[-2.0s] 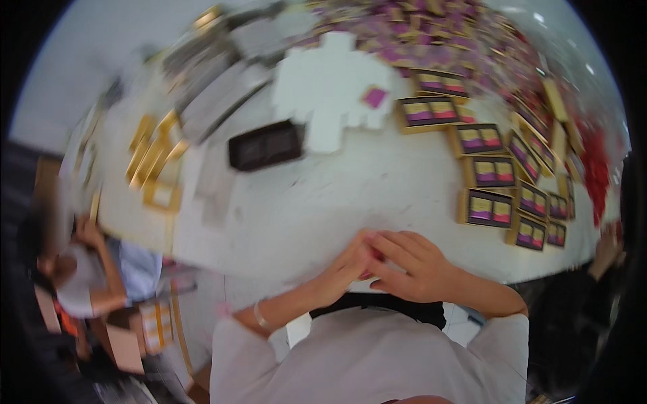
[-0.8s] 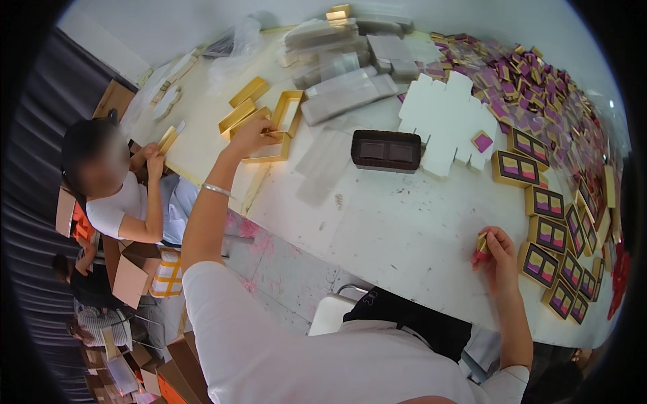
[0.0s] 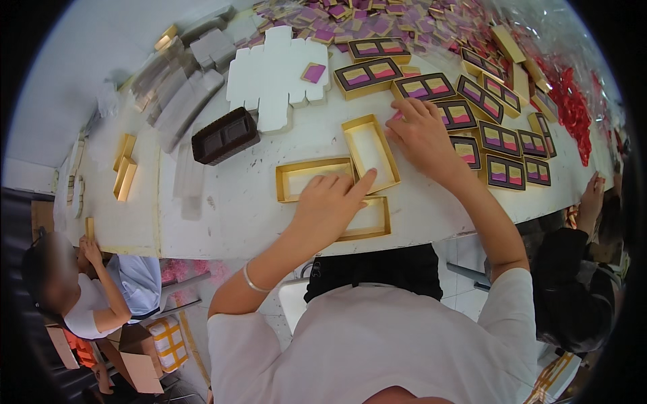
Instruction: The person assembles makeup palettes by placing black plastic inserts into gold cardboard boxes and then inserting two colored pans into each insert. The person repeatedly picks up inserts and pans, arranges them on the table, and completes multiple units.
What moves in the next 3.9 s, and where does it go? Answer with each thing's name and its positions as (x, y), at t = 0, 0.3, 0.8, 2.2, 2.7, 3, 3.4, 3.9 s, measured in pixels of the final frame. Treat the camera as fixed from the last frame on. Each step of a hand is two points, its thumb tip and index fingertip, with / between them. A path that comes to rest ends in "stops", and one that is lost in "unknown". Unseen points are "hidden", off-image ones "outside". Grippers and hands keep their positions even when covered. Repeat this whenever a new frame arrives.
gold cardboard box: (371, 154) (370, 145) (348, 136) (348, 136) (348, 136) (348, 136) (348, 136) (345, 143)
gold cardboard box: (313, 178) (322, 192) (381, 175) stops
gold cardboard box: (362, 218) (347, 240) (340, 219) (387, 215) stops
black plastic insert: hidden hidden hidden hidden (209, 129) (301, 145) (364, 132) (346, 131)
left hand: (362, 204)/(365, 181) (321, 227)/(323, 210) (252, 175)/(240, 162) (265, 166)/(249, 145) (212, 148)/(201, 145) (269, 132)/(291, 121) (322, 106)/(315, 101) (326, 157)/(331, 116)
right hand: (389, 129)/(396, 129) (388, 132)/(389, 132) (350, 224)/(335, 180) (428, 209)/(433, 188) (425, 219)/(432, 193) (403, 196)/(398, 154) (390, 148)/(380, 116) (370, 148)/(350, 119)

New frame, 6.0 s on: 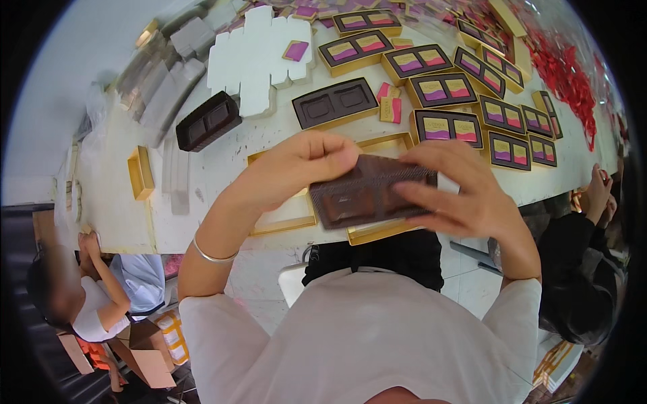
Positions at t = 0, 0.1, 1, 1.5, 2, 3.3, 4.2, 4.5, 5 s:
gold cardboard box: (382, 146) (382, 146) (365, 161) (343, 140) stops
gold cardboard box: (385, 231) (385, 231) (385, 231) (385, 231) (369, 180) (373, 185) (343, 191) stops
black plastic insert: (372, 192) (380, 187) (365, 157) (346, 128) stops
black plastic insert: hidden hidden hidden (206, 121) (208, 117) (374, 182) (345, 191) stops
black plastic insert: hidden hidden hidden hidden hidden (210, 128) (208, 126) (205, 121) (261, 190)
stack of black plastic inserts: (208, 121) (208, 121) (208, 121) (208, 121) (208, 121) (208, 121) (208, 121) (212, 138) (208, 158)
left hand: (349, 169)/(358, 168) (356, 156)/(362, 152) (336, 186)/(344, 139) (222, 137)/(207, 111) (199, 138)/(195, 133) (345, 209)/(354, 156) (209, 147)/(202, 134) (199, 139)/(189, 137) (228, 159)/(245, 151)
right hand: (409, 215)/(392, 191) (425, 210)/(410, 178) (412, 175)/(397, 151) (411, 204)/(409, 155) (393, 205)/(377, 189) (426, 194)/(410, 177) (404, 221)/(398, 178) (369, 209)/(354, 165) (322, 170)/(266, 169)

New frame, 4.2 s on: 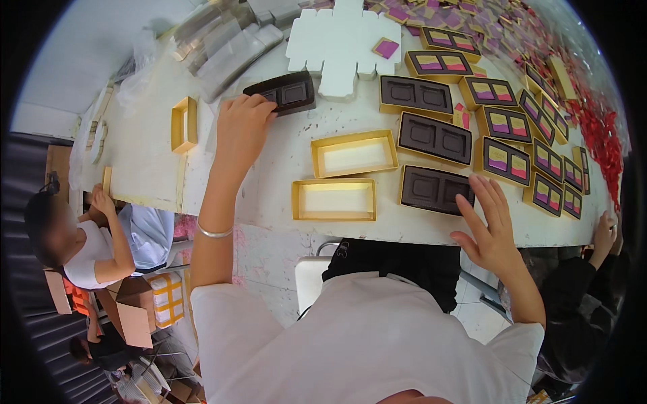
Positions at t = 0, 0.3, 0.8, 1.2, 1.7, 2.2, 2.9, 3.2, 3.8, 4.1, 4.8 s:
gold cardboard box: (354, 154) (354, 154) (352, 153) (351, 152) (350, 152) (353, 151) (350, 151) (345, 150) (353, 126) stops
gold cardboard box: (334, 200) (334, 200) (334, 200) (334, 200) (334, 200) (334, 200) (334, 200) (334, 200) (328, 202) (336, 192) (341, 189)
black plastic insert: (280, 93) (278, 87) (354, 169) (352, 147) (349, 147) (353, 146) (351, 146) (345, 145) (353, 124) stops
black plastic insert: hidden hidden hidden (276, 124) (276, 124) (276, 124) (276, 124) (276, 124) (277, 109) (282, 103) (344, 195)
stack of black plastic inserts: (281, 96) (285, 106) (276, 125) (276, 125) (276, 125) (276, 125) (276, 125) (276, 125) (277, 111) (283, 106) (274, 98)
left hand: (274, 114)/(271, 99) (266, 103)/(256, 99) (328, 128)/(336, 126) (326, 176)/(324, 130) (321, 170)/(329, 135) (322, 169)/(329, 133) (320, 177)/(332, 135) (320, 179)/(332, 142) (264, 135)/(259, 128) (268, 114)/(264, 112) (305, 168)/(315, 168)
right hand: (454, 234)/(461, 193) (436, 214)/(438, 170) (408, 167)/(368, 149) (397, 166)/(364, 133) (406, 156)/(378, 141) (402, 155)/(383, 148) (400, 167)/(386, 157) (386, 166)/(377, 146) (368, 231)/(361, 211) (376, 217)/(365, 205) (385, 192)/(345, 180)

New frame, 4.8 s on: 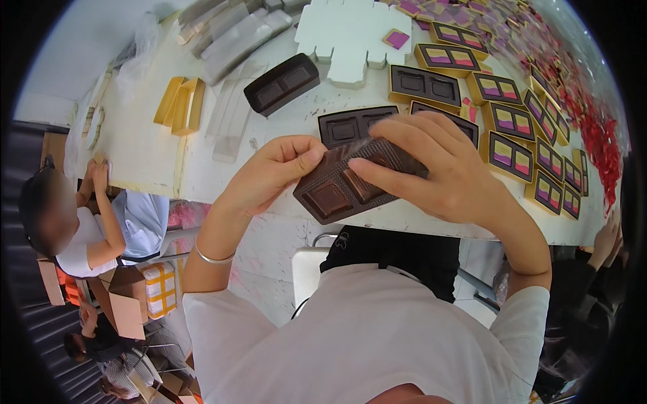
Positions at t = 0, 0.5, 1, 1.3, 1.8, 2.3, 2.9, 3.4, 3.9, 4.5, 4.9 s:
black plastic insert: (356, 179) (360, 169) (345, 176) (342, 174) (353, 176) (358, 168) stops
purple and gold pan: (395, 38) (395, 38) (395, 38) (395, 38) (395, 38) (401, 35) (431, 76) (429, 81) (429, 81) (429, 81) (408, 88)
left hand: (317, 149)/(326, 151) (323, 206)/(323, 151) (310, 202)/(319, 149) (309, 199)/(319, 148) (329, 206)/(330, 166) (321, 172)/(312, 135) (422, 66)/(423, 66) (354, 71)/(344, 55) (415, 117)/(402, 72) (418, 79)/(406, 56) (399, 95)/(391, 80)
right hand: (397, 178)/(361, 162) (394, 193)/(369, 163) (390, 195)/(373, 177) (394, 190)/(376, 174) (405, 102)/(403, 69) (413, 28)/(401, 23) (440, 91)/(434, 70) (436, 94)/(440, 46) (466, 75)/(480, 42) (478, 68)/(492, 41) (484, 65)/(490, 44)

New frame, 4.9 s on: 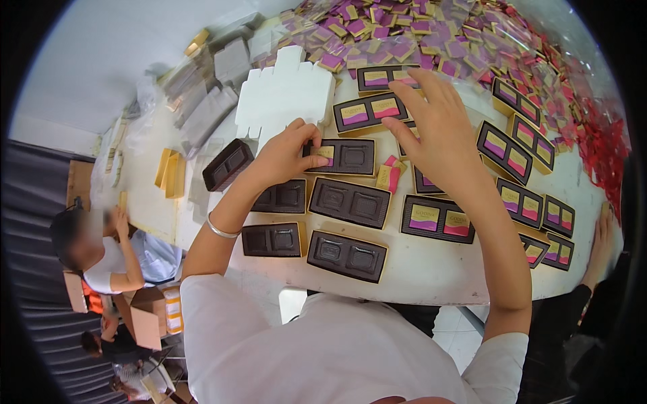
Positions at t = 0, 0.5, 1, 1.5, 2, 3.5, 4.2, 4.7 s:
purple and gold pan: hidden (331, 52) (300, 127) (330, 202) stops
purple and gold pan: hidden hidden hidden hidden hidden (365, 17) (315, 134) (333, 257)
purple and gold pan: hidden hidden hidden hidden hidden hidden (276, 125) (258, 116)
purple and gold pan: hidden hidden hidden hidden hidden hidden (307, 139) (287, 125)
bunch of purple and gold pans: hidden hidden hidden hidden hidden (401, 46) (301, 154) (285, 144)
left hand: (324, 161)/(314, 148) (274, 111)/(272, 108) (301, 122)/(307, 105) (321, 211)/(338, 177) (319, 202)/(333, 171) (272, 90)/(324, 88) (291, 114)/(320, 120) (271, 103)/(300, 110)
right hand: (394, 115)/(398, 84) (342, 70)/(340, 61) (329, 122)/(321, 104) (349, 203)/(344, 197) (376, 140)/(370, 125) (377, 35)/(372, 24) (325, 133)/(317, 101) (355, 275)/(346, 256)

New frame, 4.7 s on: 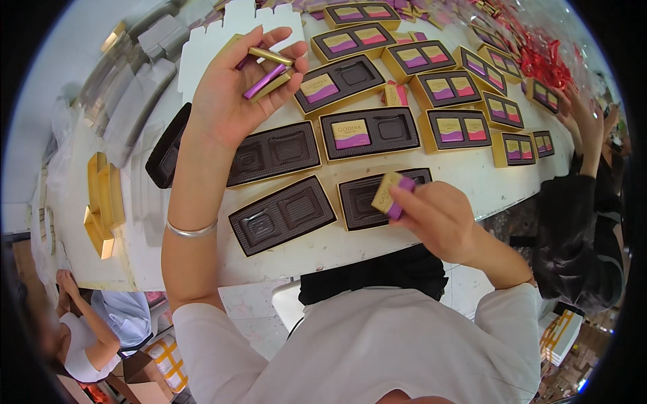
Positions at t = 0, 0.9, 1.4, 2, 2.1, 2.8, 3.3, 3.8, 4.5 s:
gold cardboard box: (384, 199) (382, 200) (391, 185) stops
black plastic insert: (384, 199) (383, 200) (394, 185) stops
purple and gold pan: (393, 195) (385, 182) stops
purple and gold pan: (231, 46) (245, 47) (253, 48) (334, 56) (292, 120) (251, 158) (245, 159) stops
purple and gold pan: (270, 56) (238, 44) (289, 80) (243, 110) (200, 112) (227, 210) (194, 206) (239, 210) (264, 221)
bunch of purple and gold pans: (268, 82) (236, 72) (273, 114) (215, 130) (180, 137) (211, 231) (194, 241) (222, 262) (229, 263)
left hand: (248, 30)/(286, 35) (220, 25)/(254, 20) (285, 32)/(314, 67) (255, 54)/(274, 94) (200, 65)/(235, 92) (226, 190)/(230, 169) (165, 176)/(209, 154) (218, 214)/(234, 213) (249, 239)/(237, 209)
right hand: (400, 219)/(394, 195) (406, 219)/(407, 184) (426, 175)/(430, 130) (341, 55)/(324, 47) (308, 104)/(288, 96) (262, 168)/(259, 159) (213, 208)/(208, 195) (248, 221)/(237, 198) (285, 225)/(277, 217)

